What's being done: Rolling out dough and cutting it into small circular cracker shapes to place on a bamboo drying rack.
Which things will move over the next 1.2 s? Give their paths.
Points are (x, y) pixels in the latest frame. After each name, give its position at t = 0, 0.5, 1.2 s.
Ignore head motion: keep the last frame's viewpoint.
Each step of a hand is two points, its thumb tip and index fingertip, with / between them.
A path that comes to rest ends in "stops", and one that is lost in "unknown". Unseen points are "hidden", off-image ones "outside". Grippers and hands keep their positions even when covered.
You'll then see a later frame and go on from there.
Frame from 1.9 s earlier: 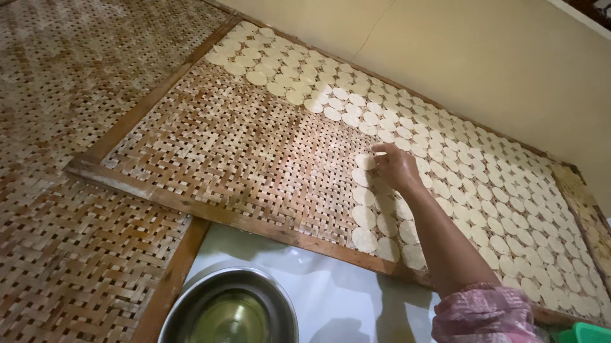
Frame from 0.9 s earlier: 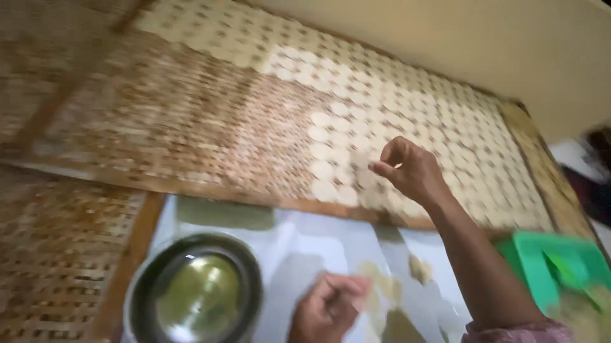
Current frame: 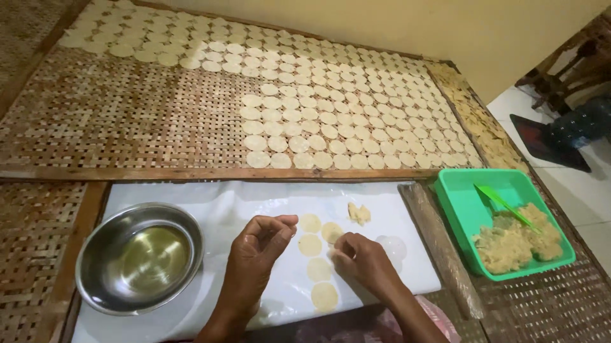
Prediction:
left hand: (289, 232)/(286, 232) (289, 232)/(288, 230) (297, 229)/(298, 228)

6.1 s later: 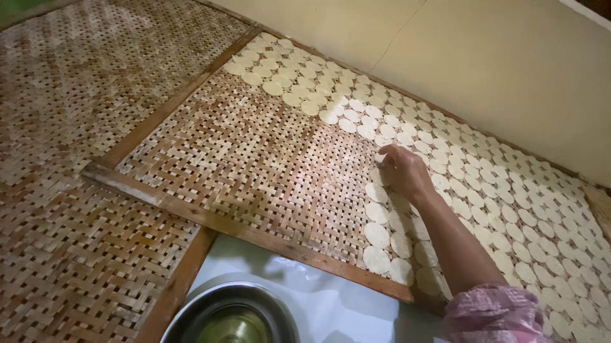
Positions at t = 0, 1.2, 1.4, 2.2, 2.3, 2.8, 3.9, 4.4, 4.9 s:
right hand: (387, 162)/(382, 154) (401, 172)/(401, 161) (427, 223)/(430, 215) outside outside outside outside outside outside

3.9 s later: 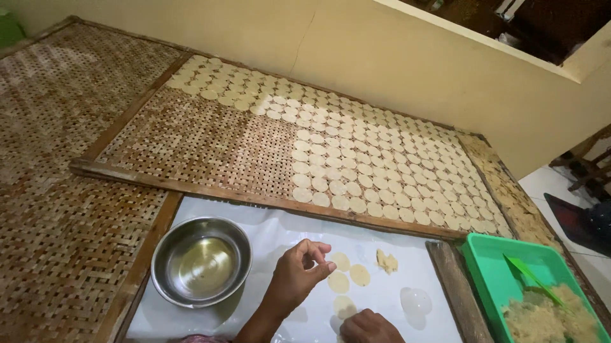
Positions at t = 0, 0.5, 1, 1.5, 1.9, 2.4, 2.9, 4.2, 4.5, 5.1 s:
round dough disc: hidden hidden (344, 274) (328, 253) (324, 249) (328, 254) (328, 272) (335, 257) stops
left hand: (332, 265)/(320, 265) (343, 279)/(343, 277) (336, 265)/(342, 257) (315, 248)/(321, 238) (299, 238)/(312, 234) (302, 240)/(318, 238) (316, 247)/(315, 231) (317, 251)/(326, 240) (323, 261)/(326, 240) (307, 245)/(324, 236)
right hand: (347, 337)/(349, 333) (365, 320)/(360, 314) (365, 287)/(357, 278) (357, 256)/(356, 233) (333, 272)/(343, 233) (343, 263)/(348, 234) (336, 256)/(327, 242) (349, 250)/(346, 248) (349, 250)/(347, 247) (360, 238)/(352, 232)

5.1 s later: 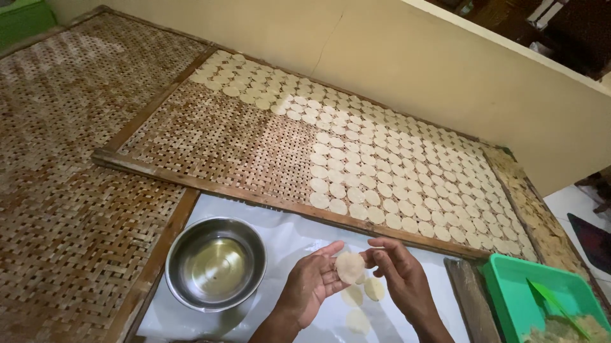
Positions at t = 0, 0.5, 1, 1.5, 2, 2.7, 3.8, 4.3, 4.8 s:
round dough disc: (350, 268) (349, 270) (355, 255) (316, 203) (291, 184) (283, 184) (294, 194) (293, 194) (287, 191)
left hand: (323, 254)/(339, 246) (321, 252)/(339, 248) (322, 253)/(341, 252) (325, 257)/(334, 251) (326, 257)/(337, 250) (325, 256)/(335, 249) (328, 263)/(337, 251) stops
right hand: (378, 252)/(370, 244) (363, 258)/(360, 241) (370, 245)/(369, 233) (322, 191)/(320, 190) (303, 181)/(300, 181) (294, 180)/(297, 178) (305, 192)/(303, 194) (302, 191)/(303, 187) (298, 183)/(300, 178)

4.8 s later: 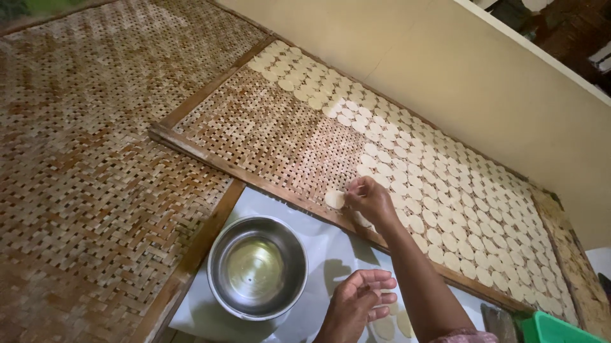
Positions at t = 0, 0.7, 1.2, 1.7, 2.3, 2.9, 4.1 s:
round dough disc: (406, 324) (406, 324) (406, 324) (408, 321) (408, 319) (418, 321) (400, 312)
left hand: (377, 292)/(386, 278) (376, 289)/(385, 278) (368, 274)/(374, 262) (367, 275)/(371, 259) (368, 277)/(373, 260) (374, 282)/(377, 267) (382, 295)/(389, 282)
right hand: (349, 194)/(351, 189) (359, 207)/(353, 200) (406, 261)/(411, 261) (413, 328)/(418, 324) (415, 324)/(416, 304) (424, 321)/(424, 301) (411, 302)/(407, 284)

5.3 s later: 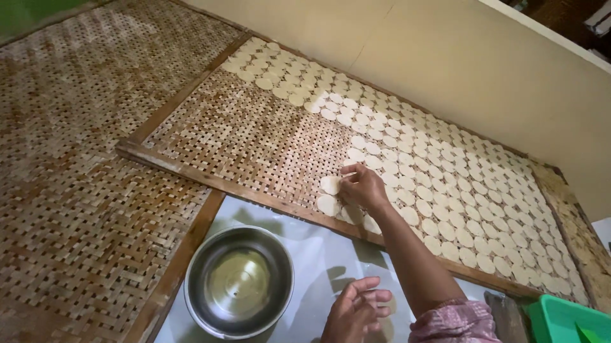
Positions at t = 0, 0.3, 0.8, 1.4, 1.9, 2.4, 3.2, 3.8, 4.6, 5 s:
round dough disc: (389, 301) (389, 301) (389, 301) (389, 301) (386, 300) (383, 303) (394, 299) (380, 219) (332, 168) (334, 170)
left hand: (374, 302)/(375, 284) (373, 301)/(375, 284) (371, 296)/(376, 285) (355, 280)/(360, 263) (357, 280)/(361, 262) (357, 280)/(361, 263) (359, 285)/(364, 266) (362, 281)/(369, 268) (363, 290)/(370, 276) (364, 290)/(371, 277)
right hand: (344, 182)/(343, 173) (342, 183)/(343, 175) (347, 192)/(335, 178) (398, 268)/(399, 262) (400, 308)/(401, 300) (381, 302)/(388, 296) (408, 294)/(402, 285) (388, 207)/(384, 202) (348, 168)/(345, 162) (347, 173)/(345, 168)

